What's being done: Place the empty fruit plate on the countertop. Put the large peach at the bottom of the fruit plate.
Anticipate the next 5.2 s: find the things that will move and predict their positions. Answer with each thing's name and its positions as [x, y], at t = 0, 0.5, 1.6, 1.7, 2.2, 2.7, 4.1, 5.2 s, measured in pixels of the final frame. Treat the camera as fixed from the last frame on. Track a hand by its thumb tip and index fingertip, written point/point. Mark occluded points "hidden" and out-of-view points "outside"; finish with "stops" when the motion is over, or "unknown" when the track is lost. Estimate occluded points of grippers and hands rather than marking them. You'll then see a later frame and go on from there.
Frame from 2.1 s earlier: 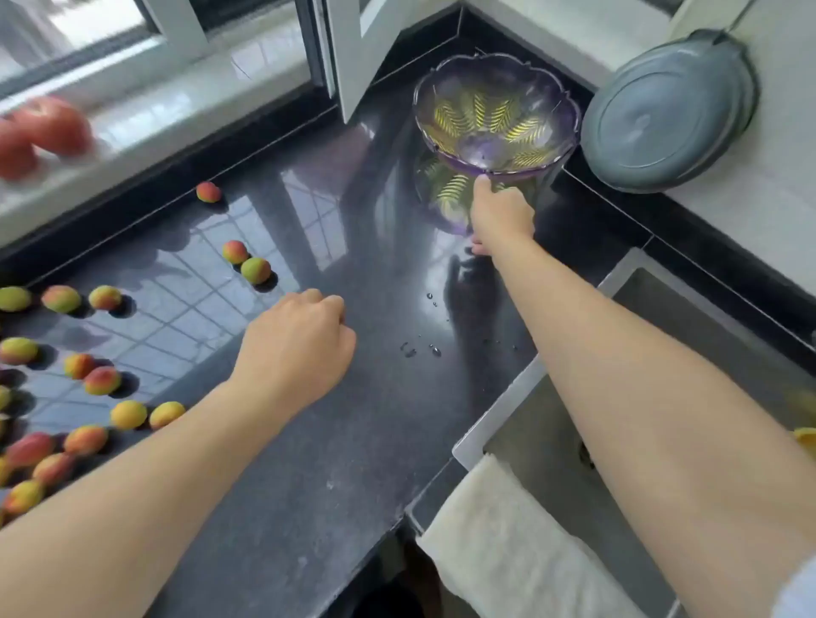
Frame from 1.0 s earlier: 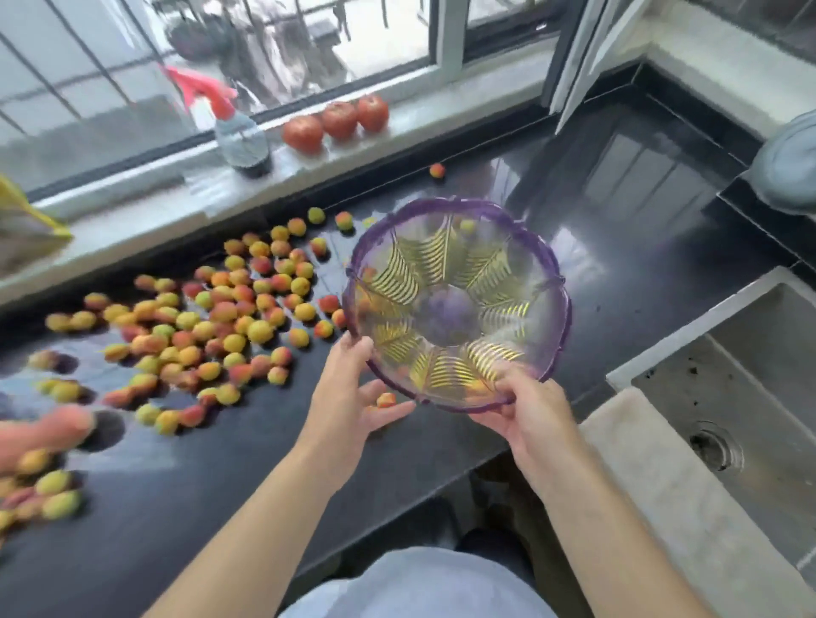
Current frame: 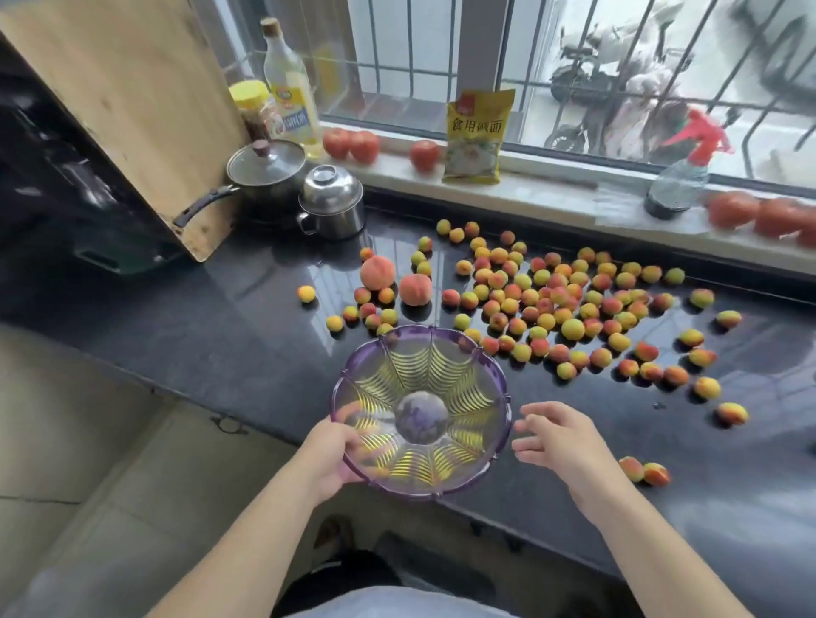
large creased peach: [416, 289] [416, 289] [426, 360] [426, 388] [408, 382] stops
large round peach: [377, 273] [377, 273] [377, 273] [377, 273] [377, 273] [377, 273] [435, 412] [440, 414]
left hand: [356, 450]/[366, 411] [315, 373]/[333, 380] [301, 366]/[287, 352] [302, 366]/[287, 351] [301, 366]/[286, 350] [301, 367]/[286, 351] [301, 366]/[285, 350] [303, 365]/[290, 359]
right hand: [532, 415]/[521, 408] [477, 360]/[464, 358] [412, 378]/[412, 334] [412, 403]/[413, 362] [390, 393]/[398, 352] [426, 281]/[424, 274] [413, 422]/[427, 386] [423, 294]/[413, 291]

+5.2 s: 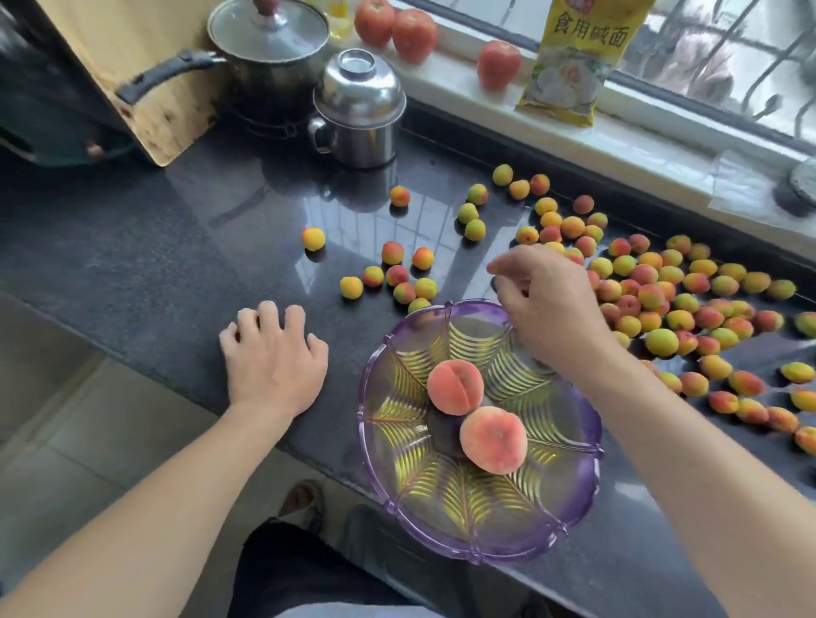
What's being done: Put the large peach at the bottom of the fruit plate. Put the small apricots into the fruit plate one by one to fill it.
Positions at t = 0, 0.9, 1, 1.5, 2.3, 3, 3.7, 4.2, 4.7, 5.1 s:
small yellow-orange apricot: [314, 238] [309, 241] [312, 244] [495, 339] [493, 397] stops
small yellow apricot: [352, 288] [352, 288] [352, 288] [352, 288] [352, 288] [350, 287] [439, 355] [441, 431] stops
left hand: [302, 339]/[285, 329] [283, 293]/[276, 299] [284, 292]/[277, 300] [288, 304]/[280, 313] [298, 302]/[292, 306] [292, 276]/[288, 285] [292, 279]/[286, 289] [291, 281]/[285, 290] [294, 278]/[286, 289] [292, 274]/[287, 283]
right hand: [504, 275]/[487, 267] [313, 240]/[293, 227] [317, 244]/[302, 238] [485, 357]/[477, 319] [503, 396]/[477, 375] [349, 298]/[331, 283] [428, 384]/[407, 363] [427, 454]/[431, 428] [450, 312]/[434, 305] [372, 277]/[361, 263]

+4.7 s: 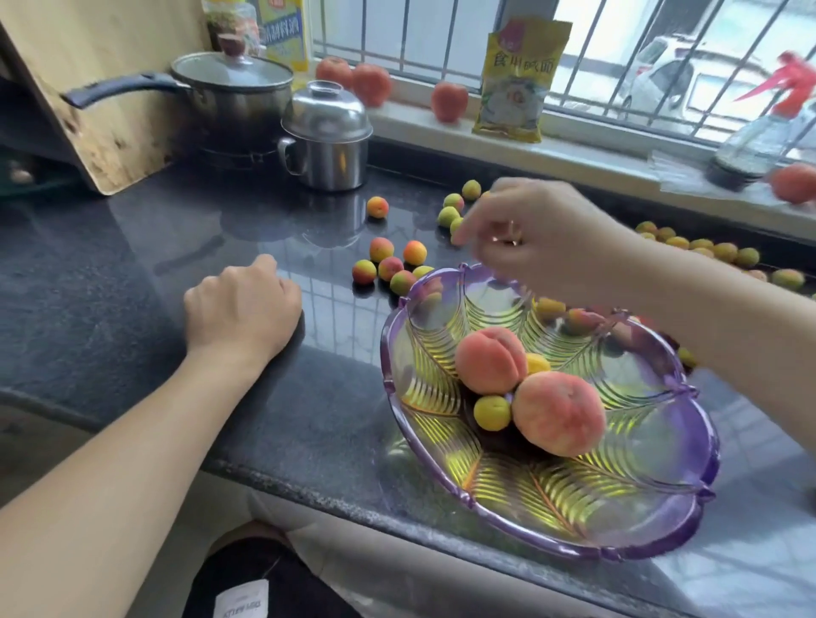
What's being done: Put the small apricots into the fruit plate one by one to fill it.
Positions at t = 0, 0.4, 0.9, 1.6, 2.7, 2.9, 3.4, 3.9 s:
small red-yellow apricot: [363, 271] [363, 271] [368, 231] [528, 329] [520, 344] stops
small pink-green apricot: [381, 250] [381, 250] [381, 250] [381, 250] [381, 250] [381, 250] [456, 273] [571, 309]
left hand: [271, 275]/[262, 291] [269, 271]/[263, 284] [272, 273]/[266, 285] [318, 296]/[311, 308] [324, 286]/[315, 299] [326, 284]/[316, 297] [328, 288]/[319, 299] [353, 274]/[368, 279]
right hand: [477, 246]/[455, 245] [367, 260]/[351, 251] [364, 249]/[351, 228] [527, 340]/[500, 318] [429, 225]/[411, 225] [380, 226]/[378, 230] [357, 216]/[372, 221] [593, 313]/[553, 302]

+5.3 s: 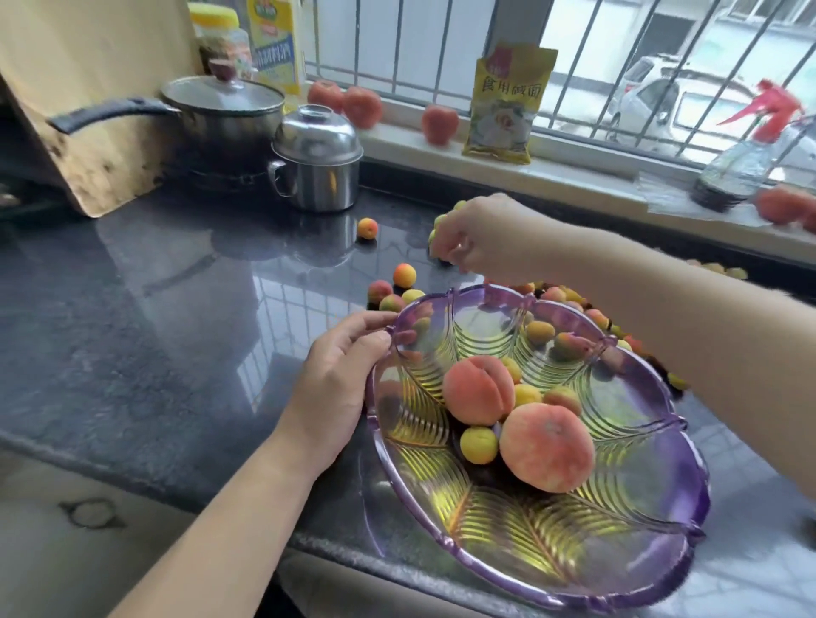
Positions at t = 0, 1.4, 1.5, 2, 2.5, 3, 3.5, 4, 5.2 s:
small orange apricot: [404, 275] [444, 419] [444, 422] stops
small red-green apricot: [380, 292] [380, 292] [380, 292] [380, 292] [380, 292] [423, 356] [499, 470] [495, 480] [494, 481]
right hand: [462, 253]/[437, 259] [440, 434]/[417, 399] [439, 439]/[420, 413] [439, 414]/[409, 390] [413, 258]/[393, 256] [363, 264]/[376, 260] [504, 505]/[478, 461] [482, 510]/[459, 463] [379, 231]/[362, 219]

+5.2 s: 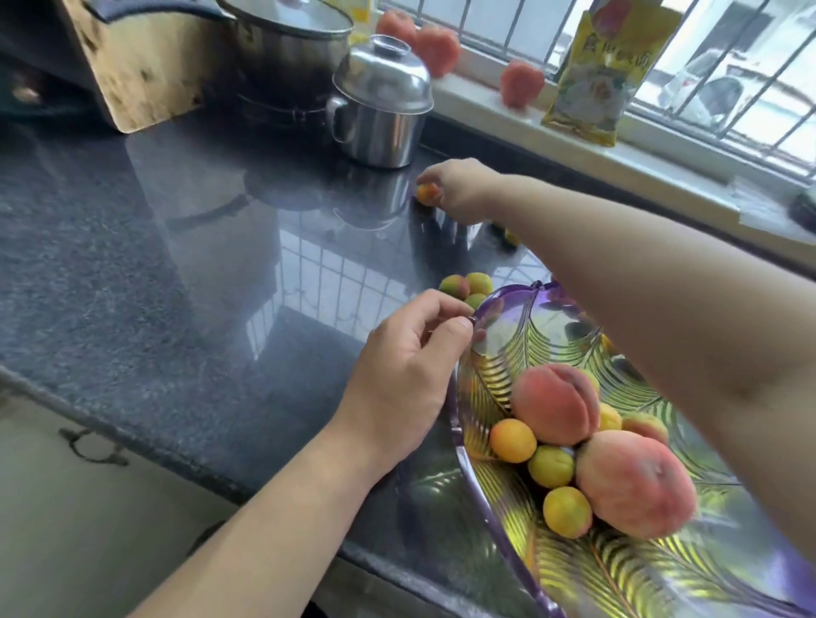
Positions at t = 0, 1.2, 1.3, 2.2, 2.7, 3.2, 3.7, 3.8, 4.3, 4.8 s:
small orange-red apricot: [427, 194] [539, 507] [538, 502] stops
small green blushed apricot: [454, 288] [454, 288] [454, 288] hidden hidden [513, 392] [519, 419] stops
small yellow-green apricot: [478, 284] [478, 284] [478, 284] [478, 284] [478, 284] [478, 284] [478, 284] [478, 284] [518, 273] [593, 251]
left hand: [461, 315]/[479, 321] [461, 317]/[492, 338] [462, 317]/[493, 337] [461, 313]/[483, 325] [467, 317]/[482, 332] stops
right hand: [440, 198]/[421, 181] [527, 529]/[497, 481] [522, 529]/[503, 480] [437, 302]/[428, 283] [518, 215]/[495, 214] [494, 402]/[476, 360] [541, 276]/[531, 281] [536, 224]/[532, 234] [451, 286]/[461, 281] [573, 254]/[551, 229]

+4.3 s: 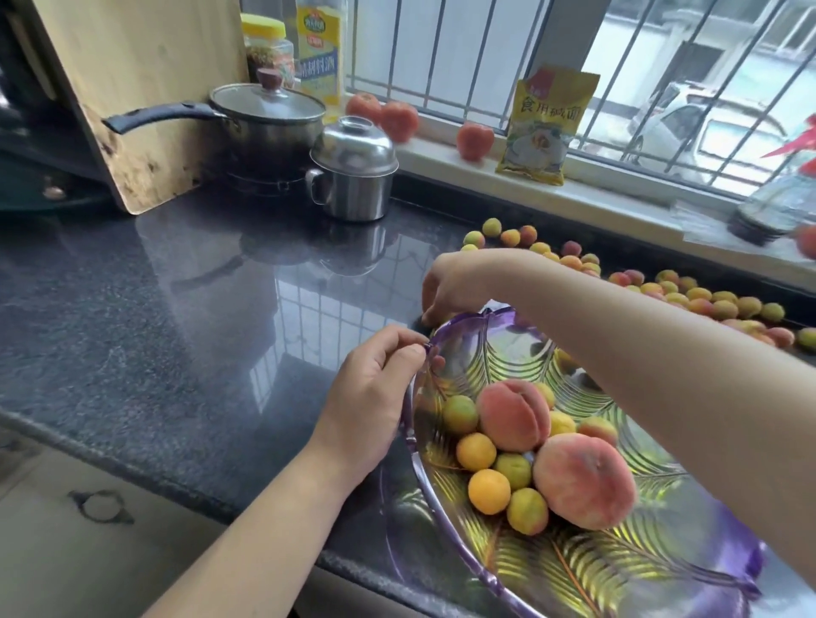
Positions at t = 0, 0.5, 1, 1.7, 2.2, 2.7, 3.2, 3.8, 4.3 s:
small yellow-green apricot: [468, 303] [504, 281] [464, 379] [466, 393] stops
small green apricot: hidden hidden hidden [438, 333] [445, 289] [520, 322] [498, 359] [484, 372] [490, 373]
left hand: [415, 344]/[434, 355] [417, 346]/[437, 357] [424, 344]/[442, 358] [421, 360]/[432, 372] [421, 359]/[432, 372] [429, 364]/[443, 370] [422, 364]/[441, 374] [421, 365]/[441, 374] [435, 356]/[442, 364]
right hand: [420, 320]/[431, 314] [490, 284]/[474, 266] [450, 381]/[449, 361] [439, 307]/[452, 310] [438, 272]/[426, 280] [515, 319]/[498, 304] [499, 353]/[473, 338] [484, 366]/[474, 348] [524, 250]/[517, 253]

